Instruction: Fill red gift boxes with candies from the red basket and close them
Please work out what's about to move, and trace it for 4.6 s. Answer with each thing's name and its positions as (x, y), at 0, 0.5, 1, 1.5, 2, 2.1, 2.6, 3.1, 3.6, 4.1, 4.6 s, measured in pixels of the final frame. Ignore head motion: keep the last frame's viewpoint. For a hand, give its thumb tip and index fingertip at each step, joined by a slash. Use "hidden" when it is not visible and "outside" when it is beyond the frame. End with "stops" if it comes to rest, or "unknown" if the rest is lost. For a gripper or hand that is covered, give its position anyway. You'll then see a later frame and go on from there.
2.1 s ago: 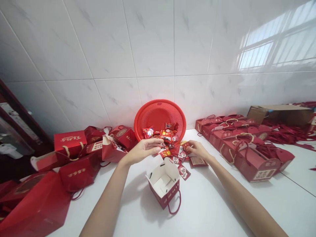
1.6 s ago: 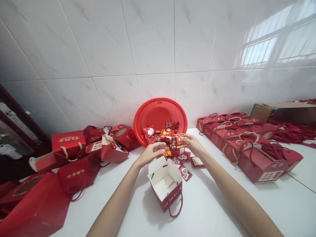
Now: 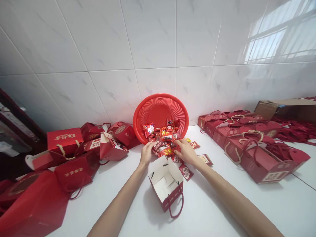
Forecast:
large red snack packet with gold characters: hidden hidden hidden hidden hidden (163, 137) (161, 141) (154, 137) (155, 139) (156, 144) (154, 145)
dark red candy packet with white label: (155, 146) (154, 145) (150, 143) (146, 143) (151, 144) (152, 144) (153, 140) hidden hidden hidden (146, 132)
left hand: (157, 142)/(156, 147) (159, 143)/(157, 145) (155, 145)/(153, 141) (150, 143)/(147, 140) (155, 144)/(153, 141) (156, 144)/(155, 141) (160, 140)/(161, 141) (149, 135)/(152, 133) (150, 135)/(153, 132) (152, 136)/(154, 131) (149, 135)/(151, 130)
right hand: (176, 150)/(173, 145) (168, 156)/(165, 147) (167, 149)/(165, 140) (162, 152)/(162, 139) (167, 137)/(171, 135) (166, 138)/(171, 135) (160, 143)/(161, 135) (174, 143)/(170, 145) (169, 151)/(167, 150) (170, 149)/(168, 151) (168, 152)/(169, 151)

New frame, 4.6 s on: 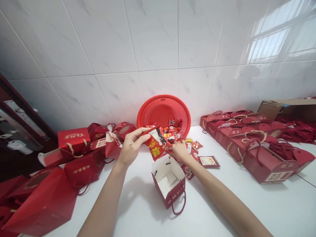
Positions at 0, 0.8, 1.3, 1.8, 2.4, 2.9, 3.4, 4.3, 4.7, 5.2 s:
red gift box with red cord handles: (169, 183) (169, 183) (169, 183) (169, 183) (169, 182) (176, 177) (176, 186) (171, 181) (173, 177) (174, 180)
large red snack packet with gold characters: (157, 144) (155, 146) (165, 159) (173, 152) (166, 164) (172, 159) (176, 170) (170, 183) hidden hidden
dark red candy packet with white label: (150, 131) (148, 132) (155, 140) (159, 157) hidden hidden (175, 192) hidden hidden hidden
left hand: (152, 134)/(154, 130) (151, 135)/(153, 132) (153, 137)/(157, 134) (164, 161)/(167, 160) (153, 175)/(167, 164) (161, 163)/(168, 156) (162, 184)/(171, 174) (162, 180)/(167, 166) (168, 175)/(171, 164) (175, 175)/(173, 169)
right hand: (170, 152)/(172, 151) (167, 138)/(170, 147) (171, 152)/(163, 146) (181, 145)/(175, 141) (177, 158)/(165, 157) (181, 152)/(171, 150) (183, 163)/(175, 164) (183, 185)/(178, 165) (178, 167)/(177, 153) (180, 168)/(175, 163)

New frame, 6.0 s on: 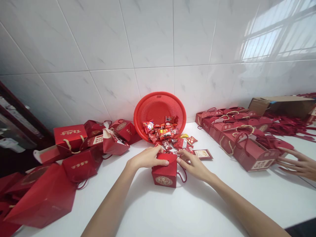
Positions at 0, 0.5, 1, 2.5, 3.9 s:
red gift box with red cord handles: (165, 170) (164, 170) (161, 161) (170, 158) (165, 157)
left hand: (168, 163)/(162, 157) (169, 163)/(162, 160) (153, 136)/(154, 132) (160, 149)/(163, 145) (164, 139)/(168, 132)
right hand: (176, 158)/(175, 155) (184, 150)/(181, 144) (170, 141)/(169, 137) (169, 146)/(166, 141) (161, 149)/(161, 138)

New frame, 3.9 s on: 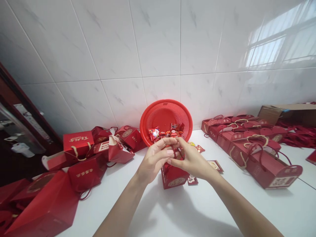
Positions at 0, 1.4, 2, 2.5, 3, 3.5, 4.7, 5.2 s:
red gift box with red cord handles: (174, 170) (181, 166) (181, 170) (252, 157) outside (294, 151) hidden hidden
red gift box with gold rope handles: (79, 145) (79, 145) (79, 145) (79, 145) (79, 145) (79, 145) (79, 145) (102, 144)
left hand: (174, 150)/(177, 142) (187, 164)/(183, 153) (184, 171)/(184, 157) (186, 161)/(187, 154) (212, 231)/(219, 234) (211, 230)/(220, 235) (98, 136)/(98, 133) unknown
right hand: (169, 160)/(169, 148) (181, 144)/(177, 139) (179, 146)/(178, 140) (273, 120)/(274, 115) outside (282, 141)/(280, 141) unknown

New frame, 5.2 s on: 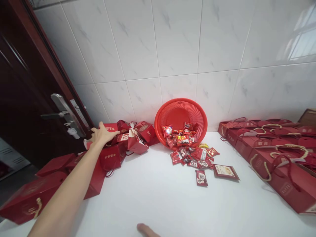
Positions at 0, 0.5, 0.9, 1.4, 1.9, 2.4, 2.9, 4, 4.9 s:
red gift box with gold rope handles: (123, 134) (144, 134) (169, 180) (173, 179) (173, 178) (175, 181) (177, 182) (173, 182) (173, 182)
yellow wrapped candy: (204, 146) (204, 146) (204, 146) (204, 146) (204, 146) (204, 146) (204, 146) (204, 146) (195, 148)

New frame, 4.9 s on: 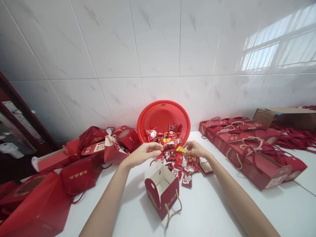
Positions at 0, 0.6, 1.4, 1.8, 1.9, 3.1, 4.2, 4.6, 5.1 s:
yellow wrapped candy: (182, 150) (175, 139) (175, 139) (175, 139) (175, 139) (175, 139) hidden hidden hidden
bunch of red wrapped candies: (182, 165) (182, 165) (182, 165) (182, 166) (182, 166) (175, 160) (180, 166) (181, 165) (182, 167)
left hand: (163, 152)/(164, 150) (164, 159)/(163, 157) (162, 161)/(163, 159) (160, 164)/(165, 162) (160, 165)/(165, 162) unknown
right hand: (185, 154)/(183, 150) (179, 138)/(179, 138) (178, 142)/(179, 144) (180, 148)/(180, 150) (180, 151)/(181, 152) (178, 166)/(175, 153) (186, 190)/(183, 164) (186, 175)/(183, 171) (194, 170)/(190, 159)

